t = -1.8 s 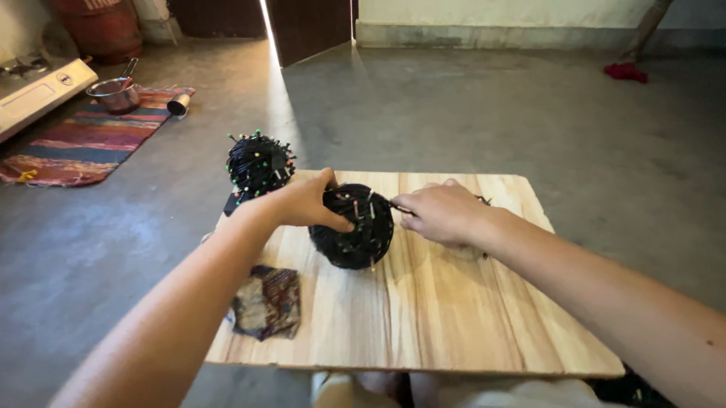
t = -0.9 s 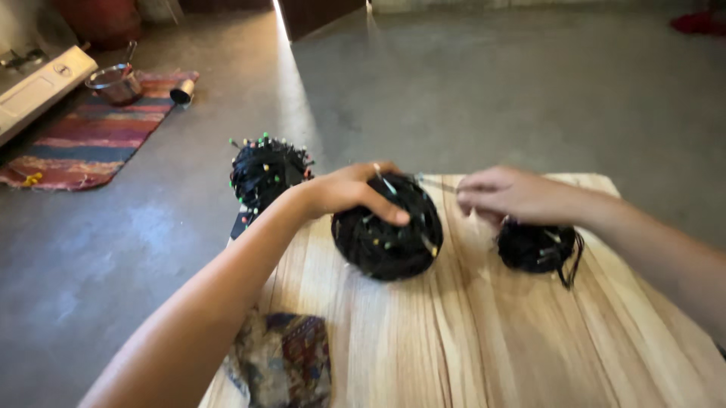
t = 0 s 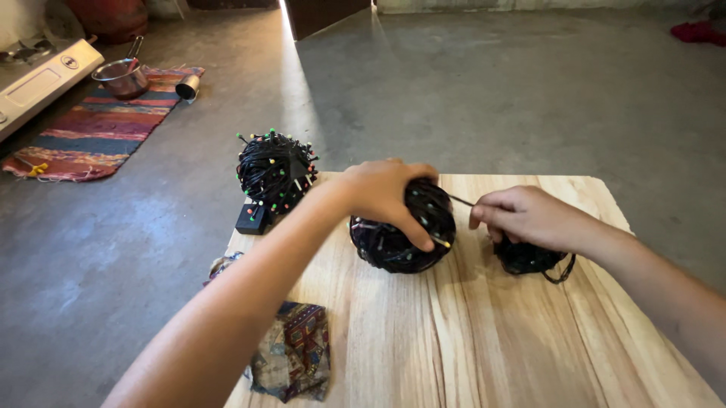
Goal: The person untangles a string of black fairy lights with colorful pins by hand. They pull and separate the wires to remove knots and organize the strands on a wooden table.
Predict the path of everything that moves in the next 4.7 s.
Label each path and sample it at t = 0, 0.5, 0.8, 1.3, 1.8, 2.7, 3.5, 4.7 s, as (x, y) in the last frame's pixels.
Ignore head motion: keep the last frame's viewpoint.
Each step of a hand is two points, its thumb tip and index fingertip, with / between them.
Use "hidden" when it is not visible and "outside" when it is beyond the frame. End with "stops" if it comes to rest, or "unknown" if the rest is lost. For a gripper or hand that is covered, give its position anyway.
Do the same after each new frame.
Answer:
large ball of black fairy lights: (402, 224) (403, 217) (409, 219) (385, 209) (389, 177) (340, 96) (438, 196) (385, 220)
small ball of black fairy lights: (530, 246) (526, 239) (526, 239) (510, 243) (511, 267) stops
left hand: (420, 244)/(428, 179) (397, 219)/(365, 157) (435, 250)/(446, 161) (376, 186)/(362, 168) (328, 179)/(382, 168) (276, 122)/(350, 81) (362, 138)/(426, 153) (383, 198)/(362, 190)
right hand: (475, 211)/(476, 227) (472, 239)/(483, 226) (470, 209)/(473, 220) (465, 254)/(477, 237) (453, 240)/(440, 244) (460, 279)/(429, 241) (464, 186)/(457, 209) (432, 261)/(422, 281)

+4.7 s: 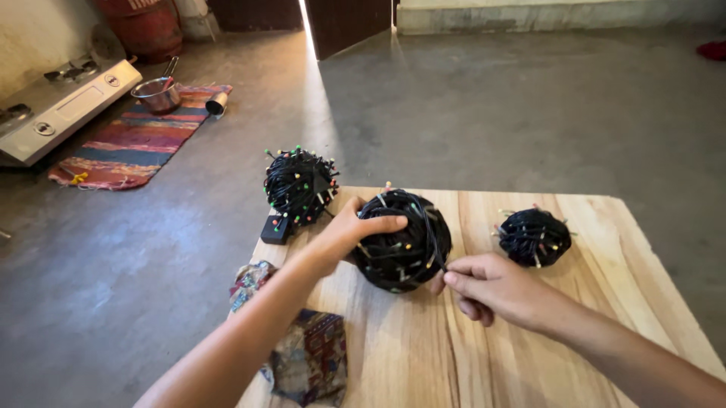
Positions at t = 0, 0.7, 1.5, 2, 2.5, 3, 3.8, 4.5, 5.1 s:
large ball of black fairy lights: (400, 240) (417, 303) (384, 209) (426, 248) (424, 245) (412, 203) (381, 279) (404, 295) (385, 229)
small ball of black fairy lights: (533, 237) (533, 237) (463, 303) (479, 261) stops
left hand: (399, 219)/(378, 211) (398, 261)/(412, 247) (326, 205)/(381, 195) (364, 204)/(403, 212) (397, 217)/(386, 211) (411, 208)/(347, 201) (330, 295)/(364, 235) (388, 320)/(424, 250) (366, 216)/(355, 205)
right hand: (446, 279)/(436, 299) (450, 239)/(468, 247) (393, 304)/(399, 324) (480, 232)/(486, 238) (473, 190)/(457, 200) (417, 289)/(407, 263) (427, 324)/(431, 328) (415, 215)/(435, 233) (405, 302)/(421, 323)

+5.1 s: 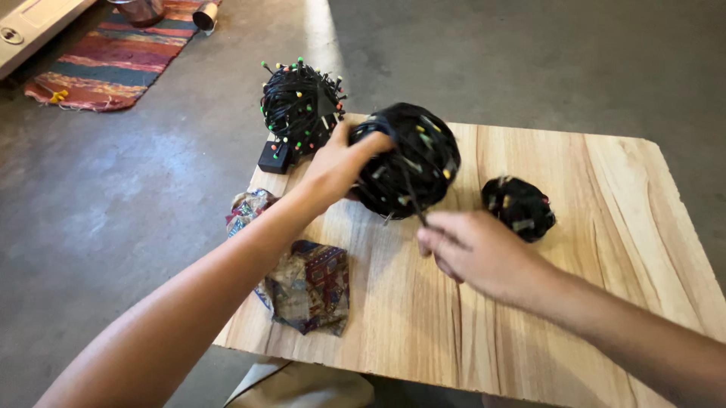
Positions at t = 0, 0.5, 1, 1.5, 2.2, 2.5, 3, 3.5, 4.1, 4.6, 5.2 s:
large ball of black fairy lights: (404, 160) (416, 205) (420, 220) (385, 145) (415, 164) (413, 160) (424, 170) (411, 159) (425, 181) (410, 165) (418, 180)
small ball of black fairy lights: (518, 209) (518, 209) (574, 235) (610, 280) (532, 218) (532, 218) hidden hidden hidden hidden (501, 249)
left hand: (384, 142)/(370, 131) (353, 175)/(387, 156) (410, 230)/(406, 162) (326, 137)/(356, 156) (402, 150)/(383, 123) (392, 140)/(385, 125) (399, 219)/(457, 117) (437, 150)/(395, 111) (428, 143)/(448, 91) (440, 180)/(424, 113) (407, 151)/(398, 106)
right hand: (420, 240)/(435, 263) (438, 238)/(439, 237) (453, 175)/(459, 177) (429, 251)/(436, 270) (483, 136)/(468, 120) (464, 178)/(450, 149) (447, 195)/(452, 148) (469, 198)/(459, 157) (486, 246)/(482, 235) (473, 246)/(482, 206) (470, 252)/(490, 212)

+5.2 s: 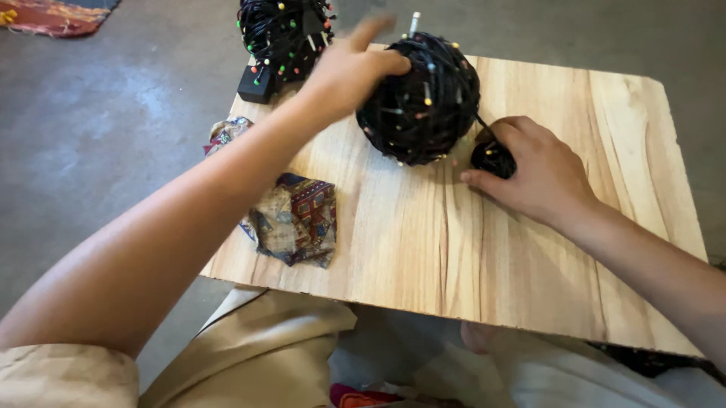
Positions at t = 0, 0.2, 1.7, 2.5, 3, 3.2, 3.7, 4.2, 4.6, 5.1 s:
large ball of black fairy lights: (417, 100) (430, 106) (424, 107) (441, 106) (420, 104) (405, 95) (433, 102) (429, 104) (406, 93) (424, 99)
small ball of black fairy lights: (499, 153) (482, 157) (547, 138) (547, 153) (546, 163) (540, 126) (529, 145) (532, 127) (558, 110) (603, 115)
left hand: (408, 63)/(402, 13) (453, 140)/(512, 37) (449, 147)/(463, 42) (423, 114)/(404, 41) (441, 131)/(437, 39) (404, 99)/(383, 34) (435, 121)/(387, 21) (463, 135)/(469, 54) (432, 103)/(412, 29) (413, 107)/(376, 64)
right hand: (464, 179)/(488, 140) (462, 180)/(482, 142) (500, 126)/(497, 112) (498, 140)/(502, 146) (501, 159)/(508, 144) (487, 156)/(502, 126) (497, 128)/(497, 105) (483, 160)/(512, 84) (539, 156)/(537, 84) (651, 136)/(618, 133)

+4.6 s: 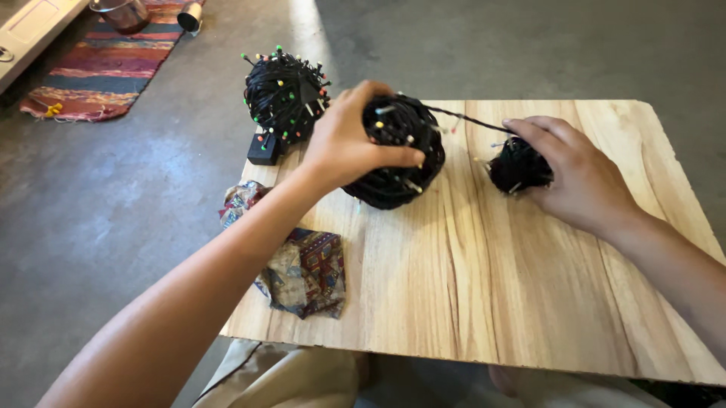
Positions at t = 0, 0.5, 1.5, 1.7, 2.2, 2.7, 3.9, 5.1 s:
large ball of black fairy lights: (389, 151) (408, 152) (379, 149) (411, 151) (421, 163) (395, 156) (424, 175) (420, 149)
small ball of black fairy lights: (522, 164) (563, 166) (563, 166) (563, 166) (563, 166) (502, 149) (489, 173) (486, 191)
left hand: (414, 158)/(387, 95) (398, 163)/(361, 126) (395, 137)/(369, 101) (407, 143)/(377, 120) (448, 176)/(453, 93) (421, 169)/(425, 102) (435, 231)/(467, 136) (434, 137)/(380, 106)
right hand: (527, 191)/(512, 127) (632, 160)/(600, 160) (473, 181)/(469, 150) (467, 182)/(475, 150) (470, 193)/(480, 153) (473, 196)/(475, 151) (459, 206)/(485, 174) (444, 197)/(482, 157)

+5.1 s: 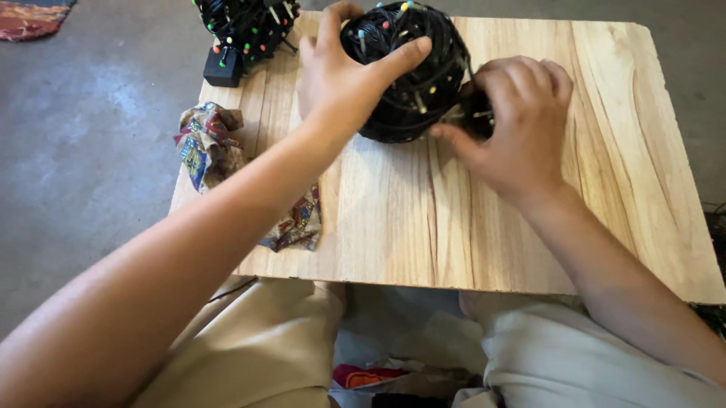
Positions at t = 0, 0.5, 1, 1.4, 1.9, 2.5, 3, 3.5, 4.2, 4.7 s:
large ball of black fairy lights: (404, 71) (428, 74) (426, 77) (405, 62) (402, 67) (397, 65) (394, 60) (386, 44) (354, 47) (364, 40)
small ball of black fairy lights: (488, 108) (526, 105) (563, 102) (568, 65) (583, 76) (617, 121) stops
left hand: (422, 53)/(357, 14) (462, 78)/outside (457, 107)/(473, 21) (427, 75)/outside (428, 89)/(441, 1) (427, 105)/outside (387, 81)/outside (390, 90)/outside (378, 62)/outside (397, 105)/outside
right hand: (431, 132)/(476, 83) (480, 136)/(502, 99) (497, 137)/(511, 105) (539, 104)/(521, 73) (591, 99)/(575, 62) (661, 74)/(632, 73) (496, 23)/(478, 47) (462, 80)/(454, 81) (459, 80)/(463, 84) (412, 99)/(438, 73)

